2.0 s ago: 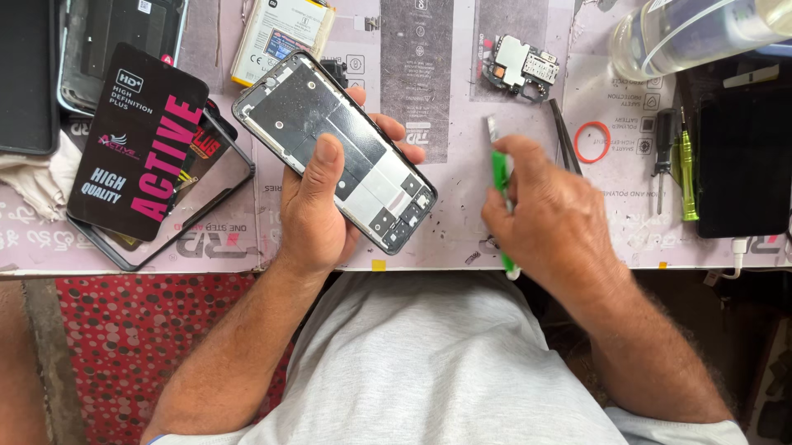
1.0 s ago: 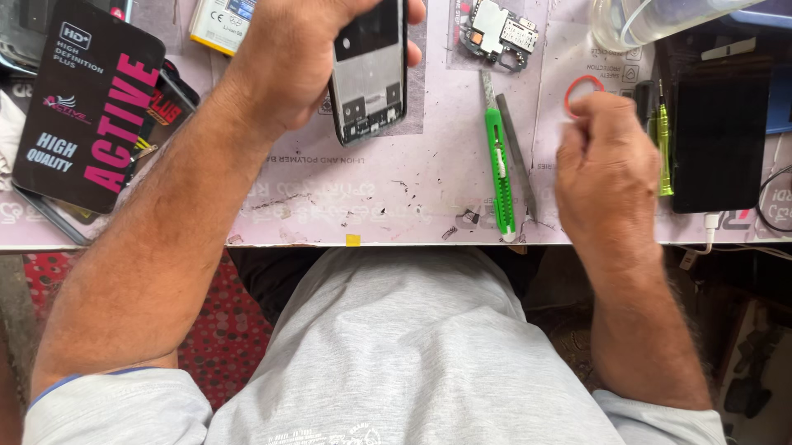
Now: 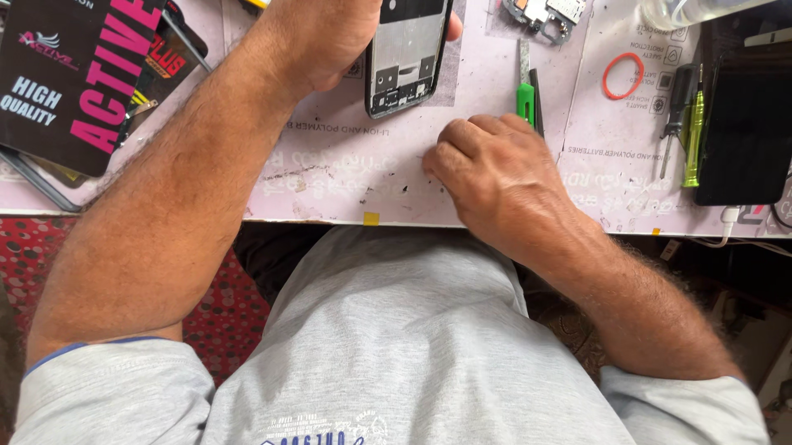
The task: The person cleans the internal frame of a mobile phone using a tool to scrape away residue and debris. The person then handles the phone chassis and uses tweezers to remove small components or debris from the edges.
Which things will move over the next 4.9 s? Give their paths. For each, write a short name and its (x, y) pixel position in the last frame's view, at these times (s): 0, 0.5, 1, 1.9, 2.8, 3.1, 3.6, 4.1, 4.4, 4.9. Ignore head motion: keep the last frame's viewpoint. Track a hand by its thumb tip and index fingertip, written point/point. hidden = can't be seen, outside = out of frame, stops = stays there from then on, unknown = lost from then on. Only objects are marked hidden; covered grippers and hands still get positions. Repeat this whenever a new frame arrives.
black and silver phone chassis: (408, 31) (412, 26) (416, 22) outside outside outside (404, 5) stops
dark metal tweezers: (537, 111) (537, 111) (537, 111) (596, 138) (644, 128) (528, 120) (480, 124) (479, 120) (482, 124) (475, 122)
right hand: (440, 165)/(432, 154) (480, 265)/(477, 241) (473, 242)/(475, 240) (591, 142)/(605, 141) (620, 143)/(605, 129) (497, 145)/(501, 118) (463, 144)/(461, 117) (448, 139)/(462, 118) stops

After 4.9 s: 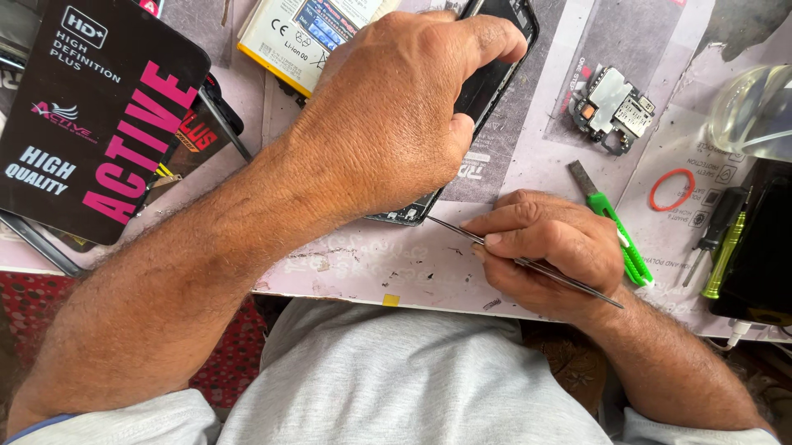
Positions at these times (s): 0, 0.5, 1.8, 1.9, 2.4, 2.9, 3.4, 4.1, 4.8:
black and silver phone chassis: (460, 106) (458, 106) (457, 106) (458, 106) (455, 106) (457, 108) (474, 59) (480, 54) (482, 54)
dark metal tweezers: (525, 262) (526, 255) (538, 247) (535, 250) (539, 245) (525, 261) (528, 259) (515, 266) (545, 231)
left hand: (458, 105)/(513, 43) (456, 108)/(505, 49) (457, 107)/(505, 50) (459, 109)/(505, 50) (457, 109)/(503, 52) (457, 110)/(502, 55) (448, 135)/(489, 72) (462, 162)/(478, 95) (460, 170)/(477, 95)
right hand: (479, 242)/(504, 239) (483, 232)/(510, 231) (489, 227)/(514, 227) (489, 228)/(515, 228) (486, 226)/(512, 227) (479, 232)/(506, 235) (481, 232)/(506, 231) (465, 238)/(484, 239) (481, 214)/(501, 214)

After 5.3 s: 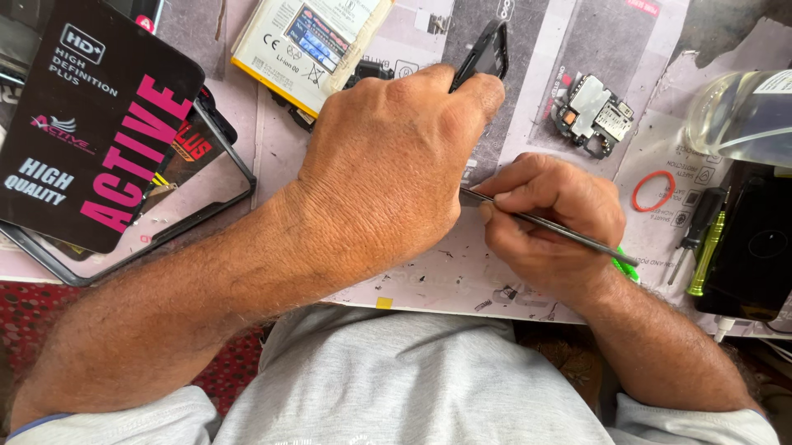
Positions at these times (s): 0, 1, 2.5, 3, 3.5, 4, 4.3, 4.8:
black and silver phone chassis: (476, 68) (464, 120) (467, 121) (467, 123) (466, 126) (466, 126) (467, 132) (466, 133)
left hand: (442, 169)/(469, 107) (436, 144)/(492, 94) (436, 145)/(487, 99) (434, 146)/(486, 100) (437, 145)/(487, 101) stops
right hand: (485, 206)/(508, 206) (494, 202)/(526, 205) (499, 195)/(529, 199) (493, 200)/(522, 206) (491, 208)/(516, 210) (492, 201)/(523, 205) (499, 189)/(529, 190) (498, 196)/(528, 196)

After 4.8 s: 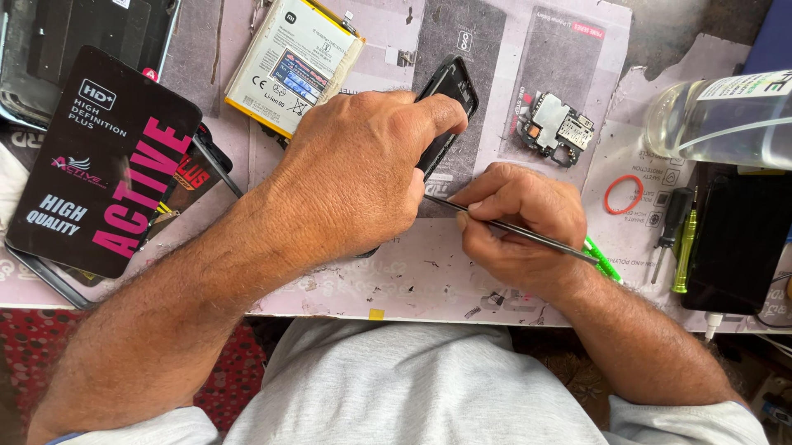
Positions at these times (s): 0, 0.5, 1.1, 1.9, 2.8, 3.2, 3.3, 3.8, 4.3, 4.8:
dark metal tweezers: (510, 227) (516, 224) (523, 219) (486, 259) (459, 281) (461, 290) (461, 290) (471, 278) stops
right hand: (468, 203)/(492, 201) (471, 200)/(494, 200) (470, 205)/(492, 206) (443, 239)/(461, 240) (420, 263)/(436, 266) (426, 272)/(444, 273) (422, 272)/(441, 273) (426, 263)/(448, 266) (427, 259)/(448, 260) (431, 254)/(453, 258)

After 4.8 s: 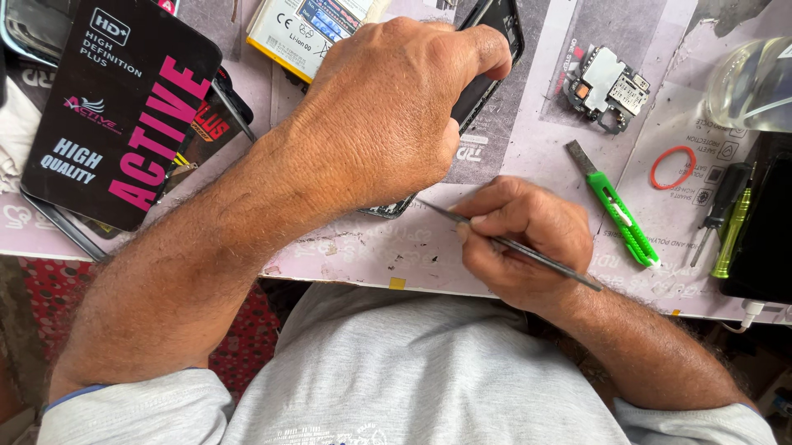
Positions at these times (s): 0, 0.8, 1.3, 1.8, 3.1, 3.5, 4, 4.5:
black and silver phone chassis: (468, 99) (467, 98) (456, 104) (460, 103) (459, 103) (455, 107) stops
dark metal tweezers: (507, 244) (526, 225) (545, 189) (555, 185) (566, 176) (568, 171) (545, 186) (554, 184)
left hand: (439, 110)/(493, 66) (438, 109)/(495, 63) (440, 115)/(494, 70) (440, 115)/(495, 69) (442, 114)/(498, 67) (436, 118)/(503, 65) (414, 118)/outside (420, 114)/outside
right hand: (461, 220)/(488, 223) (484, 195)/(514, 195) (505, 165)/(534, 167) (512, 159)/(541, 163) (523, 149)/(549, 156) (522, 151)/(551, 156) (499, 163)/(534, 160) (503, 159)/(535, 158)

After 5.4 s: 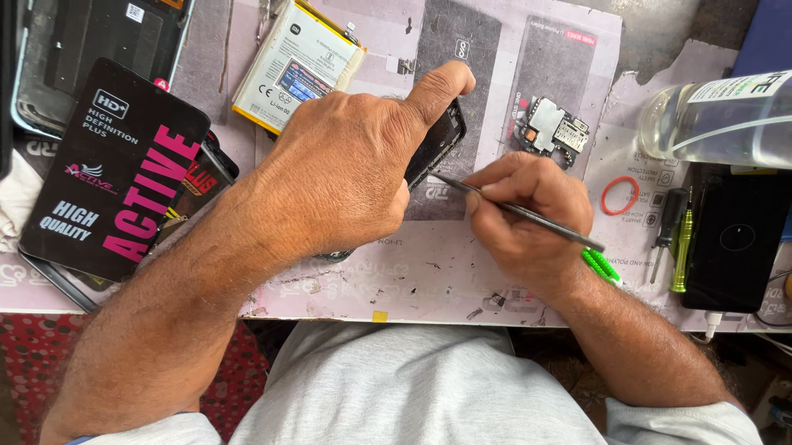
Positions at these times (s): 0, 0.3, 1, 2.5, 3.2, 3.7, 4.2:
dark metal tweezers: (516, 210) (516, 211) (514, 211) (530, 193) (538, 194) stops
right hand: (466, 195)/(493, 195) (473, 192)/(499, 191) (477, 188)/(500, 192) (487, 175)/(512, 176) (499, 169)/(524, 173) stops

